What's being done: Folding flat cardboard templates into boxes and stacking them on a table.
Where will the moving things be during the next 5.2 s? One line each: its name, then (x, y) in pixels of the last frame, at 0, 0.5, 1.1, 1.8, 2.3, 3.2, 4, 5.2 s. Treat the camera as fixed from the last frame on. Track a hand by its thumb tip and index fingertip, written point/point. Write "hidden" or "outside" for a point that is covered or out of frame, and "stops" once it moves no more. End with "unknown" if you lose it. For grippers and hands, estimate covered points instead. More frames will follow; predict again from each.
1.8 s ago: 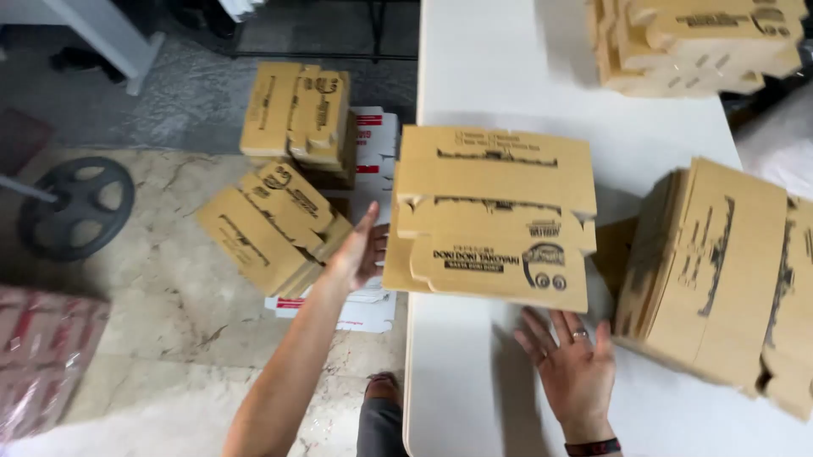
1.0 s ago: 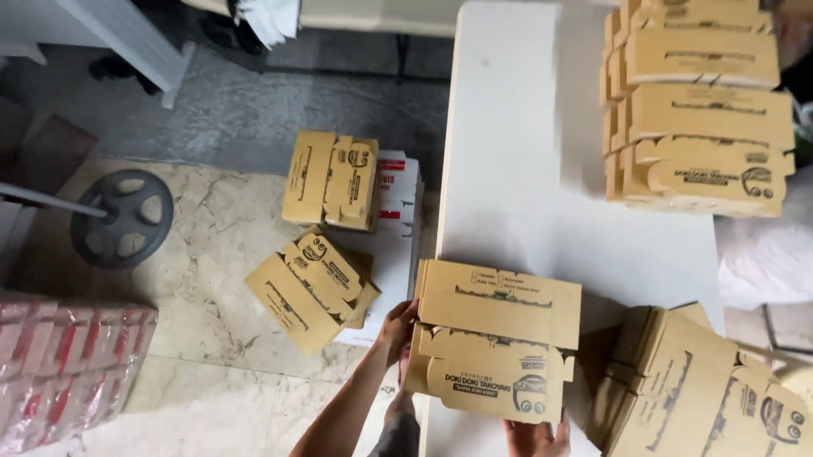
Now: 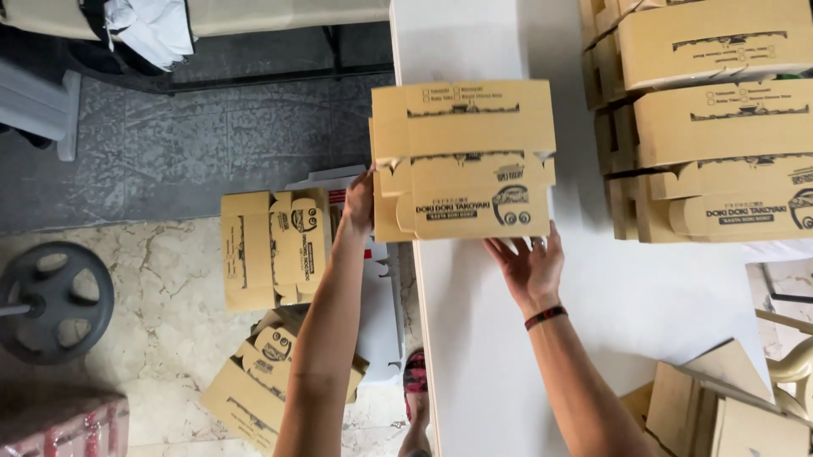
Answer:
tall stack of brown cardboard templates: (464, 161) (460, 65) (458, 76) (471, 91) stops
bundle of flat brown cardboard templates: (760, 432) (760, 432) (760, 432) (760, 432) outside outside outside outside
left hand: (381, 165)/(391, 168) (386, 87)/(400, 105) (381, 69)/(398, 85) (518, 429)/(503, 393) outside outside outside outside
right hand: (554, 218)/(526, 220) (556, 125)/(525, 133) (558, 133)/(527, 132) outside outside outside outside outside

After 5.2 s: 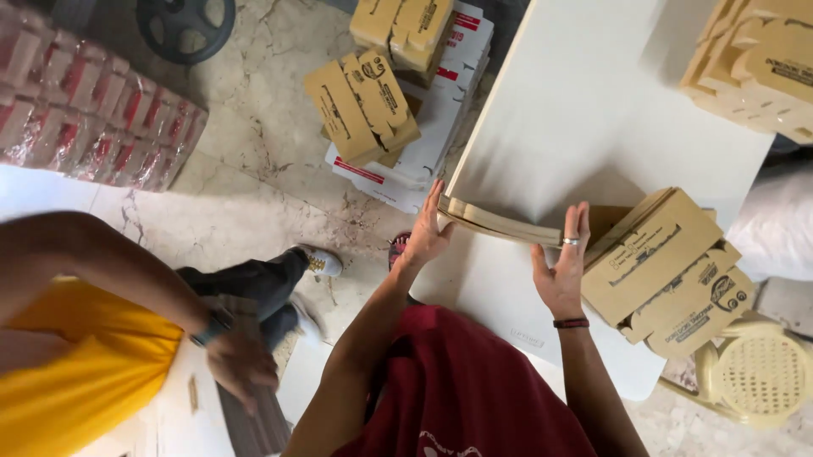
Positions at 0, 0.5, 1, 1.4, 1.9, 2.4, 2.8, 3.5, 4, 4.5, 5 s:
bundle of flat brown cardboard templates: (504, 225) (504, 229) (491, 229) (489, 222) (454, 312) (421, 374) (405, 365) (382, 373) (381, 376) (396, 372) (392, 392)
left hand: (453, 226)/(441, 180) (446, 220)/(446, 186) (443, 221)/(449, 190) (447, 219)/(443, 203) (375, 263)/(409, 247) (415, 346)/(415, 346) (394, 322)/(389, 289) (407, 326)/(392, 326) (394, 312)/(380, 322) (375, 296)/(371, 313) (339, 323)/(345, 338)
right hand: (536, 245)/(571, 206) (635, 232)/(613, 216) (463, 263)/(482, 188) (493, 238)/(535, 237) (490, 324)/(514, 335) (455, 365)/(466, 353) (429, 333)/(440, 322) (391, 337)/(423, 327) (387, 344)/(413, 334) (462, 357)/(442, 335) (410, 391)/(405, 378)

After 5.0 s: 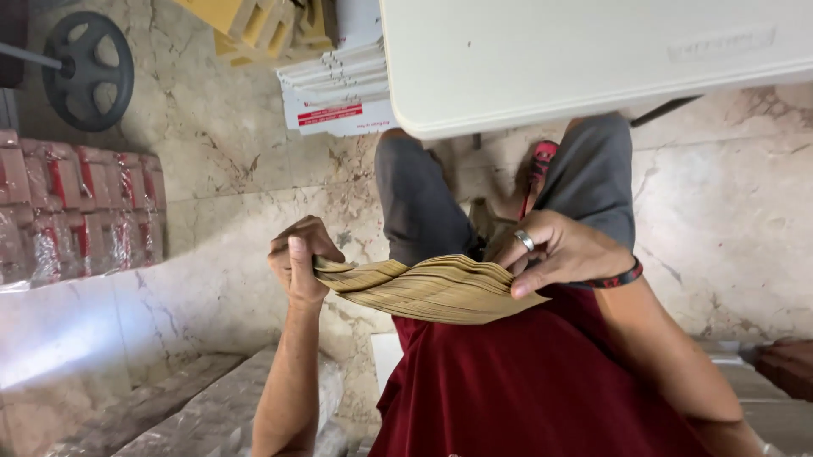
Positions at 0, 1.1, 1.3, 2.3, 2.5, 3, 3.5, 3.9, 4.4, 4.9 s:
right hand: (505, 296)/(480, 278) (476, 310)/(445, 267) (481, 299)/(450, 264) (483, 306)/(457, 268) (489, 271)/(463, 251) (481, 313)/(452, 269) (485, 305)/(458, 264) (480, 275)/(449, 270) (478, 309)/(453, 268) (485, 307)/(452, 269)

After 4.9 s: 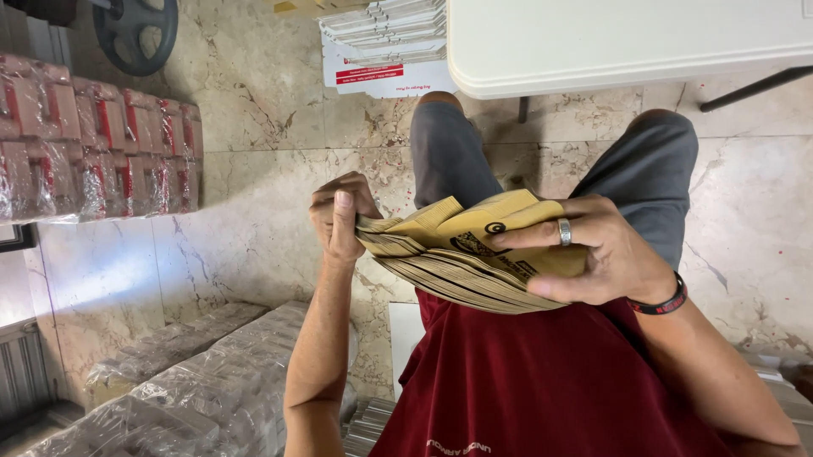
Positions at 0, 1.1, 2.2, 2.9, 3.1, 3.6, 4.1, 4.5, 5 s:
bundle of flat brown cardboard templates: (464, 253) (459, 251) (463, 249) (461, 248) (465, 245) (460, 230) (455, 227) (459, 227) (463, 227)
left hand: (344, 189)/(376, 228) (342, 189)/(377, 228) (345, 200)/(368, 227) (348, 200)/(369, 227) (353, 191)/(369, 222) (356, 160)/(365, 200) (344, 174)/(359, 207) stops
right hand: (526, 285)/(495, 242) (518, 285)/(497, 240) (518, 301)/(497, 222) (522, 293)/(499, 222) (513, 222)/(496, 216) (496, 250)/(483, 184) (497, 248)/(473, 188) (503, 250)/(477, 192) (506, 250)/(480, 192)

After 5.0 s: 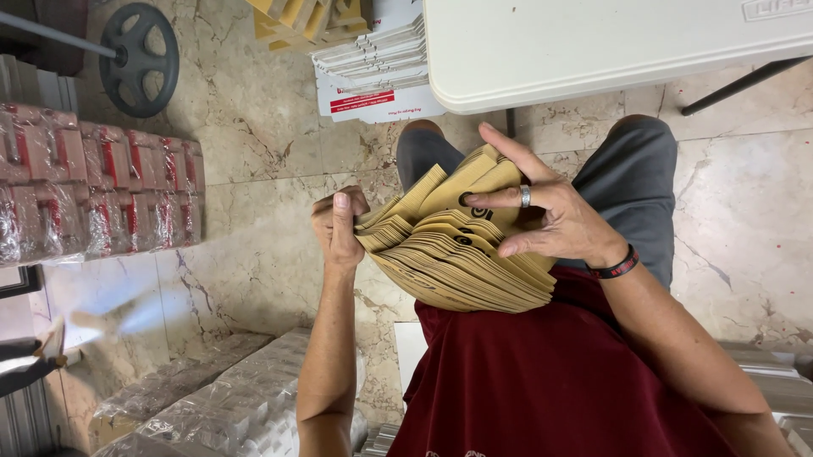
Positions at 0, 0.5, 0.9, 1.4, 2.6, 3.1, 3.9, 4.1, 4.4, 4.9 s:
left hand: (341, 197)/(355, 230) (343, 197)/(359, 227) (344, 196)/(359, 226) (346, 196)/(360, 227) (348, 197)/(362, 226) (349, 197)/(365, 228) (350, 197)/(363, 227) (353, 196)/(370, 225) stops
right hand: (500, 254)/(471, 201) (482, 213)/(485, 176) (498, 278)/(462, 207) (495, 269)/(465, 208) (486, 271)/(460, 211) (493, 220)/(461, 217) (481, 272)/(458, 220) (490, 219)/(454, 218) (476, 289)/(453, 223) (475, 225)/(458, 218)

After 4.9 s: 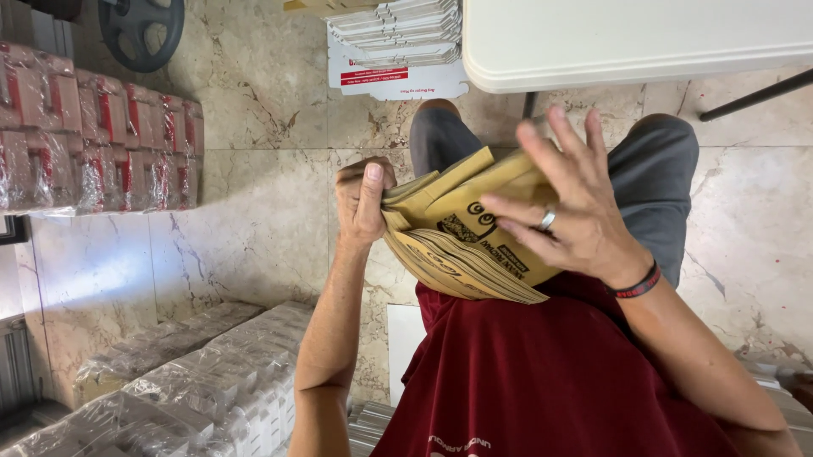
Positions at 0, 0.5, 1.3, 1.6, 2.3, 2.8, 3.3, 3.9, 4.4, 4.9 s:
left hand: (374, 168)/(388, 196) (377, 164)/(389, 198) (383, 163)/(392, 200) (382, 163)/(393, 197) (386, 164)/(391, 199) (387, 162)/(395, 199) (387, 163)/(394, 198) (389, 162)/(395, 198) (397, 158)/(395, 200) (404, 156)/(404, 197)
right hand: (497, 207)/(485, 198) (494, 270)/(479, 209) (496, 263)/(479, 214) (491, 267)/(479, 211) (497, 261)/(483, 212) (498, 277)/(476, 209) (490, 266)/(479, 209) (494, 213)/(482, 203) (497, 256)/(495, 234) (490, 231)/(513, 239)

